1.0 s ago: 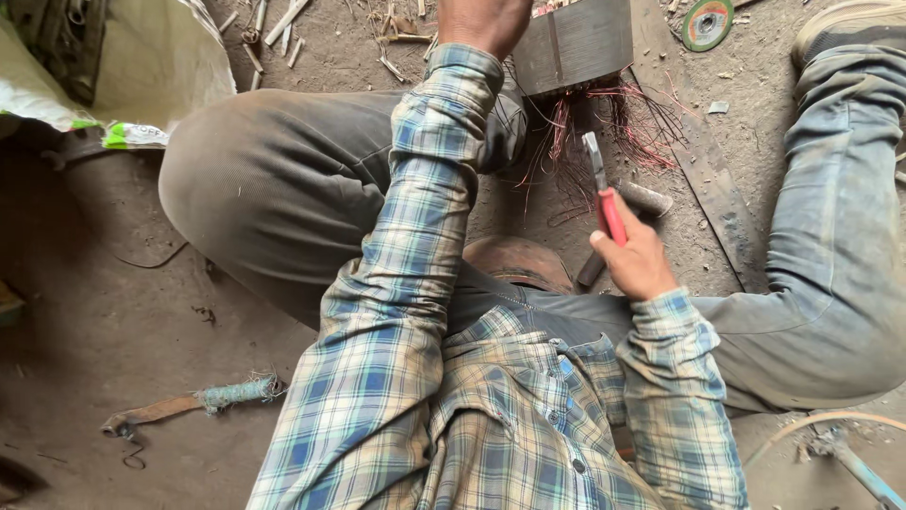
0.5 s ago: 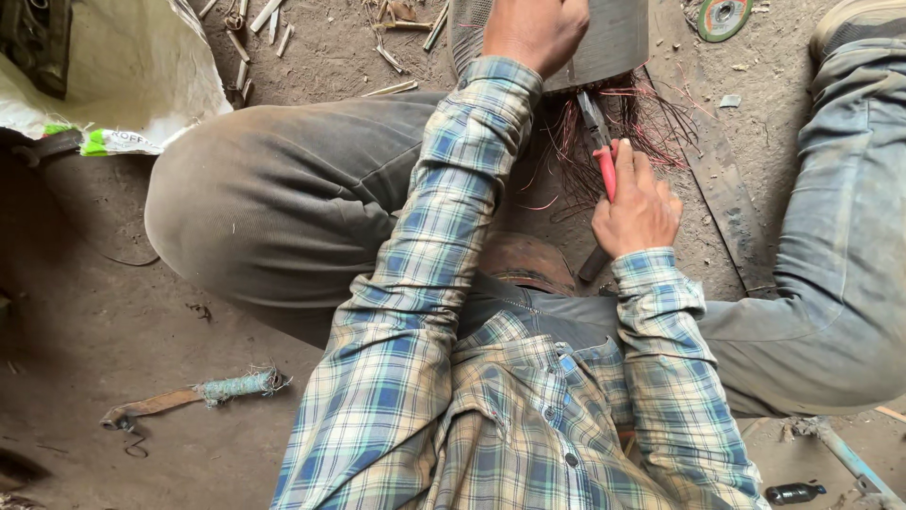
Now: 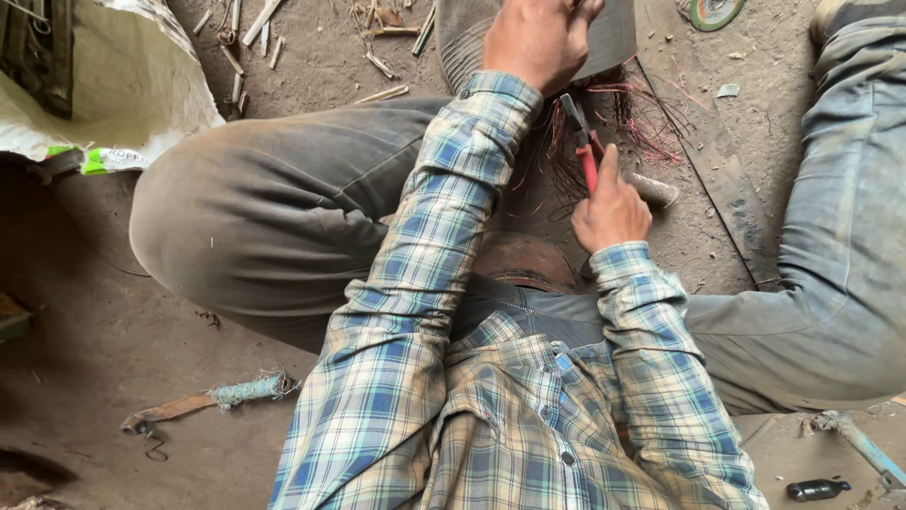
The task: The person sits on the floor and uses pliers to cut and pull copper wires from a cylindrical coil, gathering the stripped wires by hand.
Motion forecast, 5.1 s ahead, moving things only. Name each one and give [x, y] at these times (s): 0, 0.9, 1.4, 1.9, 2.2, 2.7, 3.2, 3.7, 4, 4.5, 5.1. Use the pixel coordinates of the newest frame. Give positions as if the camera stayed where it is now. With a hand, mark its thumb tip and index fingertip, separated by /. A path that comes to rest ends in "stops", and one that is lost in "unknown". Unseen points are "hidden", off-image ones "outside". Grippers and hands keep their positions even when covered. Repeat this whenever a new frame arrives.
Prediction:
red-handled pliers: [585, 146] [744, 268] [660, 181] [599, 156] [597, 151] [587, 166] [597, 240] [679, 287] [616, 263] [610, 171] [606, 152]
bunch of copper wire strands: hidden hidden hidden hidden hidden [647, 26] [689, 3] hidden hidden hidden hidden
left hand: outside/[583, 6] [594, 115]/[601, 109] outside/[539, 35] outside/[564, 6] [579, 7]/[569, 7] [622, 28]/outside [659, 15]/outside [664, 89]/[678, 87] [634, 80]/[631, 96] outside/[532, 27] outside/[515, 26]
right hand: [589, 204]/[621, 145] [705, 358]/[693, 353] [645, 252]/[637, 243] [600, 210]/[594, 203] [597, 200]/[594, 194] [574, 191]/[593, 196] [577, 269]/[594, 237] [643, 333]/[645, 285] [606, 306]/[597, 278] [606, 224]/[615, 161] [603, 204]/[603, 153]

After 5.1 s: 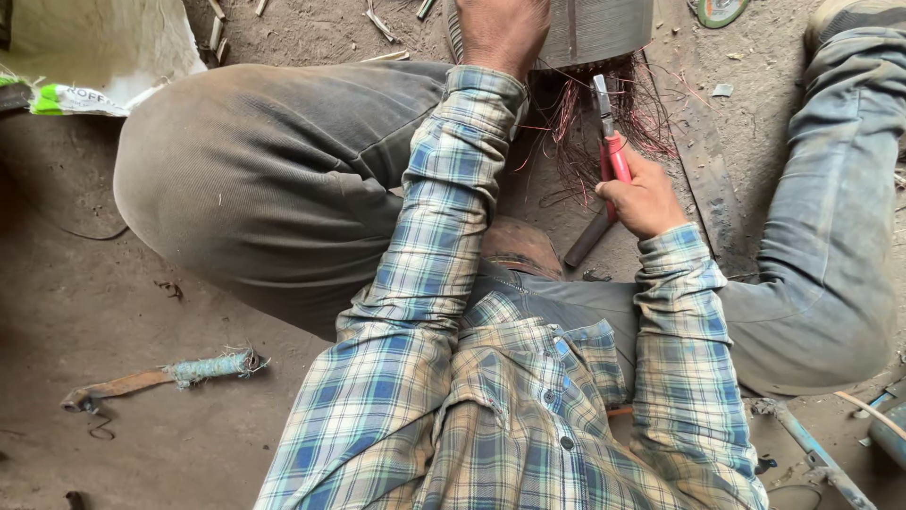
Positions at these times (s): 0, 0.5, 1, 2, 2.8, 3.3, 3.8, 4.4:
red-handled pliers: [610, 136] [609, 128] [608, 173] [643, 231] [730, 84] stops
bunch of copper wire strands: hidden hidden hidden outside outside [681, 78] [554, 7] outside
left hand: outside outside/[546, 17] unknown
right hand: [601, 188]/[604, 137] [599, 176]/[600, 124] [595, 211]/[601, 171] [642, 267]/[629, 239] [588, 107]/[594, 118] [687, 210]/[683, 210] [609, 92]/[610, 86] [575, 102]/[578, 108]

